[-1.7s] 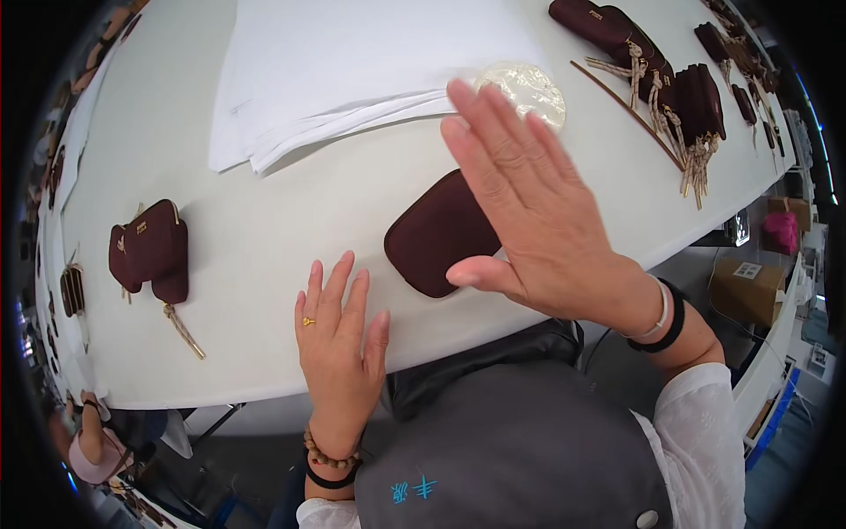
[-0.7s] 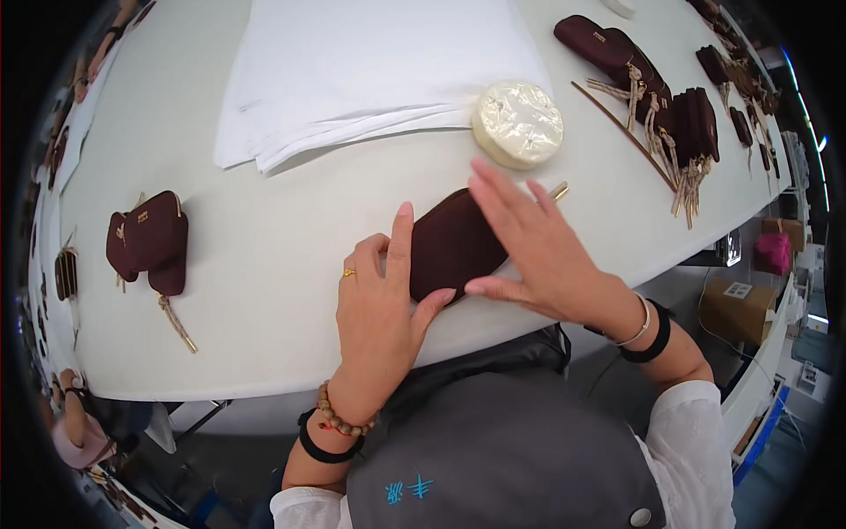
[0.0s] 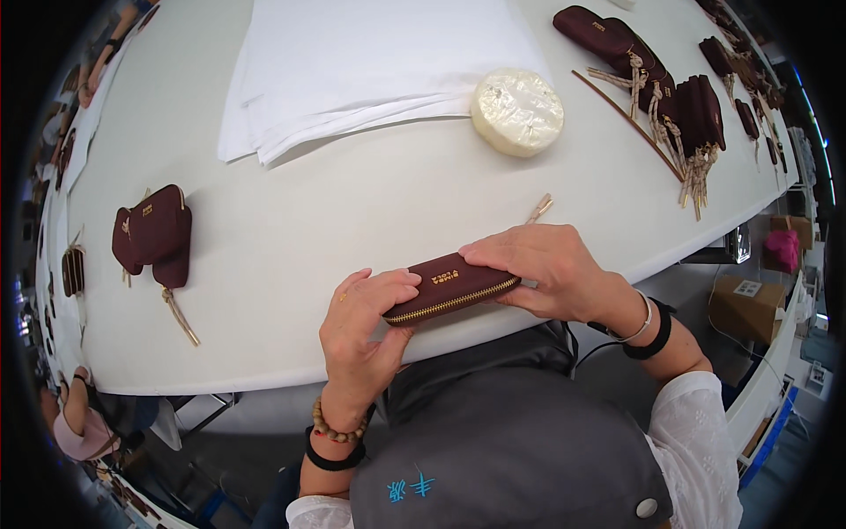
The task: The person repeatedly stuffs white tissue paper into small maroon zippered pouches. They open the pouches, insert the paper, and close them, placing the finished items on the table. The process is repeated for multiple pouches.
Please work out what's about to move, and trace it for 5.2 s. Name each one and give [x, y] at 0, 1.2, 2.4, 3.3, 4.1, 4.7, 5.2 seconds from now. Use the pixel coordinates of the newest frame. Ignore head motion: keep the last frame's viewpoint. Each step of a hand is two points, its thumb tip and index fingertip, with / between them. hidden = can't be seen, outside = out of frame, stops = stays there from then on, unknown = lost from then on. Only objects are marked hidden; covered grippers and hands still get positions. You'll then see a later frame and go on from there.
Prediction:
maroon zippered pouch with tassel: [451, 287] [455, 290] [456, 259] [448, 263] [444, 281] [437, 296] [443, 304]
left hand: [409, 311]/[411, 293] [443, 346]/[425, 285] [398, 322]/[401, 292] [411, 325]/[416, 297] [461, 313]/[436, 253] [412, 312]/[394, 271] [426, 292]/[405, 238]
right hand: [496, 295]/[474, 256] [495, 263]/[499, 220] [431, 329]/[421, 228] [445, 313]/[436, 182] [451, 318]/[453, 274] [476, 288]/[472, 260] [489, 291]/[474, 256]

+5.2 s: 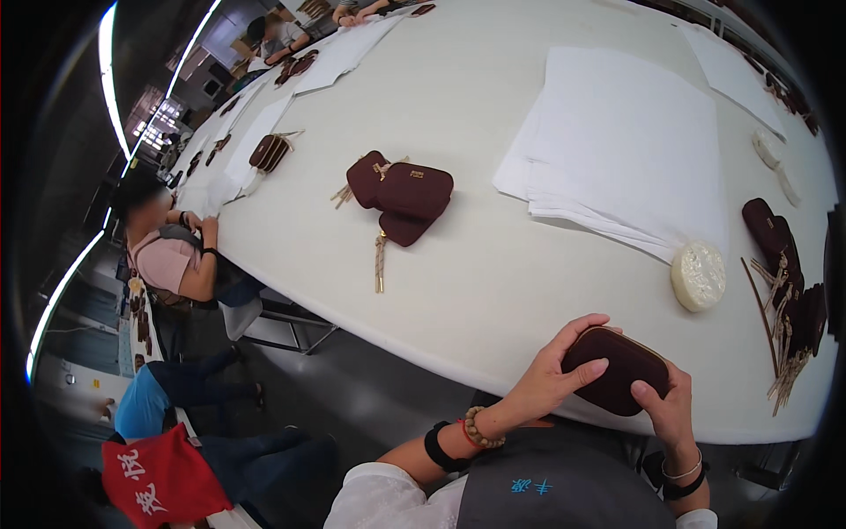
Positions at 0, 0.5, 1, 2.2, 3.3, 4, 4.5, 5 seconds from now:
maroon zippered pouch with tassel: [615, 370] [608, 383] [584, 354] [462, 234] [487, 227] [459, 183] stops
left hand: [606, 359]/[606, 321] [600, 367]/[607, 334] [597, 346]/[574, 303] [474, 272]/[447, 215] [495, 263]/[472, 218] [472, 213]/[454, 171] [525, 376]/[540, 331] [557, 387]/[574, 352]
right hand: [635, 382]/[633, 358] [638, 389]/[630, 374] [597, 400]/[603, 362] [637, 393]/[640, 362] [634, 378]/[635, 348] [635, 383]/[635, 352] [727, 311]/[733, 295] [747, 230]/[757, 223]

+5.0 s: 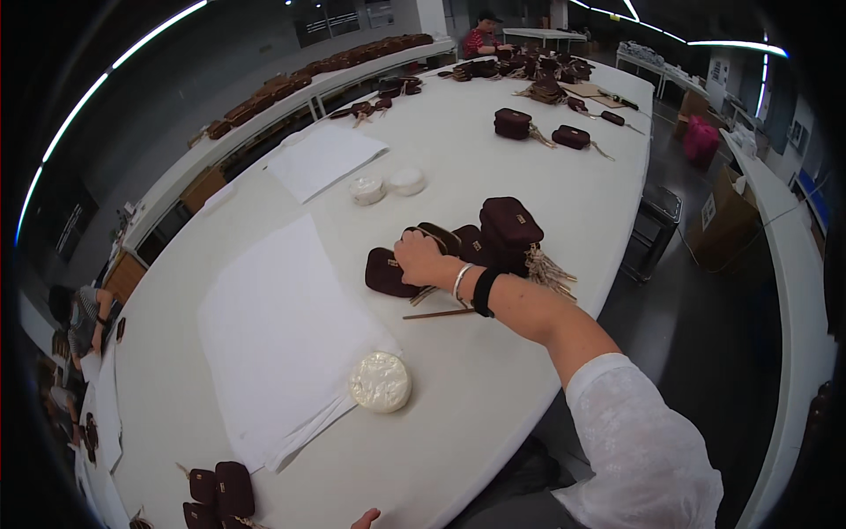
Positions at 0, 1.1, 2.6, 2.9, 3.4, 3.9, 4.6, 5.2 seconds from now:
maroon zippered pouch with tassel: [436, 242] [387, 515] [388, 511] [386, 513] [386, 508] [381, 510] outside outside
cream roll of tape: [379, 382] [404, 335] [405, 347] stops
left hand: outside/[376, 514] [386, 521]/[371, 509] [432, 526]/[416, 503] outside/[414, 511] [426, 527]/[414, 518] [431, 512]/[422, 497] [311, 517]/[343, 494] [361, 491]/[386, 498]
right hand: [403, 273]/[406, 255] [390, 382]/[370, 366] [398, 476]/[396, 471] [400, 481]/[398, 471] [405, 474]/[410, 463] [400, 479]/[408, 468] [355, 496]/[345, 489] [405, 521]/[378, 522]

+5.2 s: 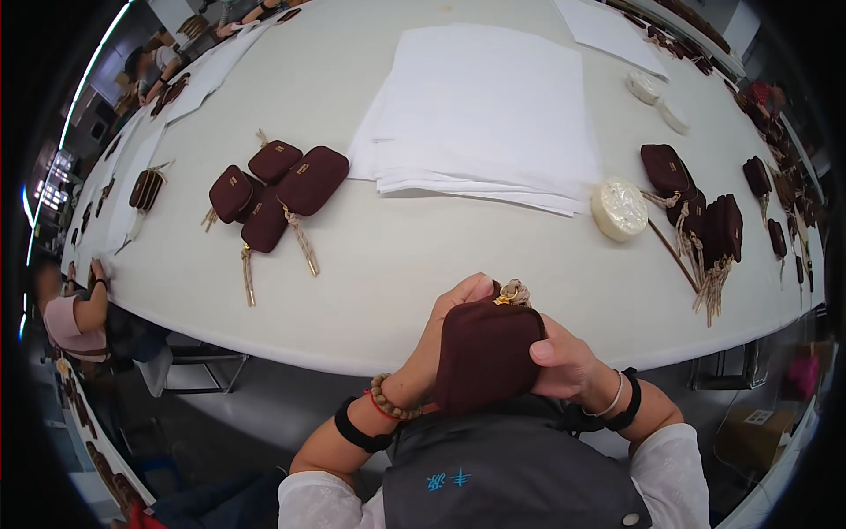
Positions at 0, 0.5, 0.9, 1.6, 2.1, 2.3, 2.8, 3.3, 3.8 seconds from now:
maroon zippered pouch with tassel: [489, 354] [493, 324] [503, 336] [522, 334] [517, 334] [497, 332] [504, 332] [505, 351] [494, 345]
left hand: [485, 281]/[496, 311] [441, 258]/[483, 260] [451, 287]/[501, 282] [487, 305]/[540, 292] [483, 308]/[528, 309] [461, 288]/[513, 300] [472, 289]/[514, 310] [474, 307]/[510, 323] [472, 306]/[512, 297]
right hand: [532, 349]/[475, 327] [495, 316]/[466, 308] [544, 317]/[481, 307] [539, 343]/[501, 307] [524, 356]/[493, 315] [519, 355]/[482, 311] [541, 343]/[490, 316] [542, 373]/[491, 337] [539, 331]/[493, 305]

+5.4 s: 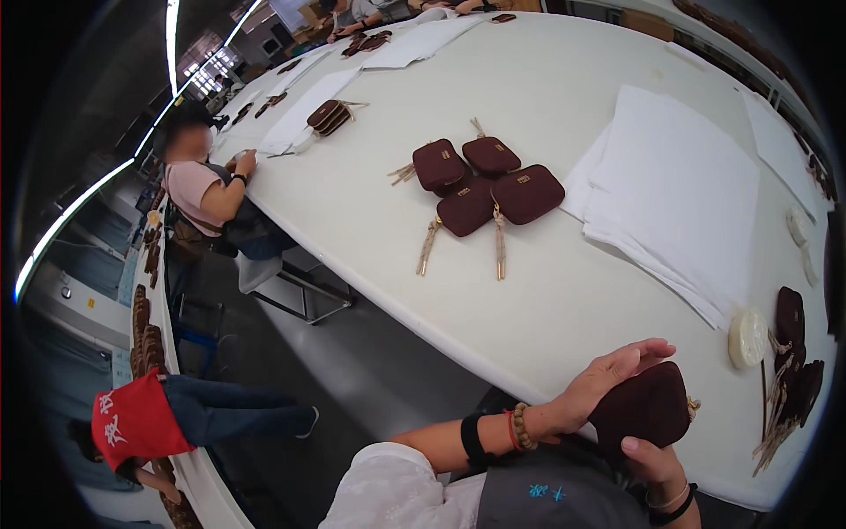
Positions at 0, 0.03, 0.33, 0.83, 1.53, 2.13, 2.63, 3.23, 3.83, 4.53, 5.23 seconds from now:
maroon zippered pouch with tassel: [641, 411] [640, 412] [644, 410] [639, 408] [625, 403] [625, 405] [636, 404] [630, 406] [619, 404] [633, 369] [627, 311]
left hand: [632, 350]/[664, 341] [630, 345]/[661, 337] [633, 364]/[665, 349] [636, 361]/[675, 358] [626, 353]/[653, 366] [607, 338]/[640, 376] [620, 376]/[652, 388] [632, 370]/[657, 374] [622, 347]/[657, 359] [607, 315]/[636, 296] [621, 355]/[617, 271]
right hand: [628, 443]/[621, 387] [628, 443]/[621, 387] [632, 436]/[625, 387] [636, 434]/[631, 370] [620, 439]/[611, 381] [641, 427]/[618, 389] [638, 421]/[617, 388] [638, 416]/[620, 399] [639, 408]/[612, 390] [646, 367]/[622, 342] [628, 305]/[613, 294]

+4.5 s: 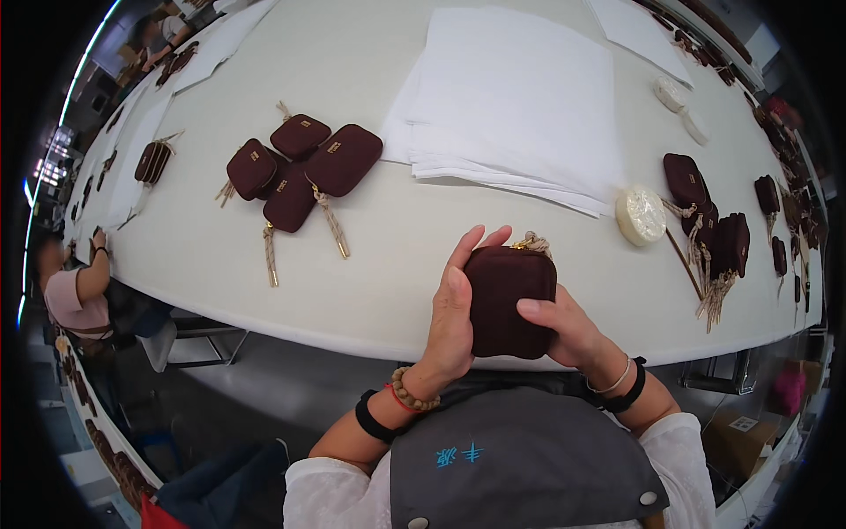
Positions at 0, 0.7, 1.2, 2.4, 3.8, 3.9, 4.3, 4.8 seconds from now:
maroon zippered pouch with tassel: [509, 302] [481, 243] [423, 247] [477, 281] [488, 300] [488, 301] [493, 308] [490, 324]
white tissue paper sheet: [518, 98] [518, 98] [518, 98] [518, 98] [518, 98] [518, 98] [509, 77] [497, 100]
left hand: [452, 263]/[485, 224] [493, 288]/[454, 207] [398, 260]/[382, 201] [451, 267]/[463, 255] [491, 318]/[492, 309] [493, 318]/[493, 311] [500, 326]/[500, 318] [501, 330]/[502, 320]
right hand: [521, 297]/[489, 275] [478, 238]/[463, 228] [474, 259]/[460, 243] [544, 216]/[545, 155] [519, 153]/[533, 141] [517, 151]/[532, 142] [522, 136]/[535, 139] [563, 121]/[551, 114]

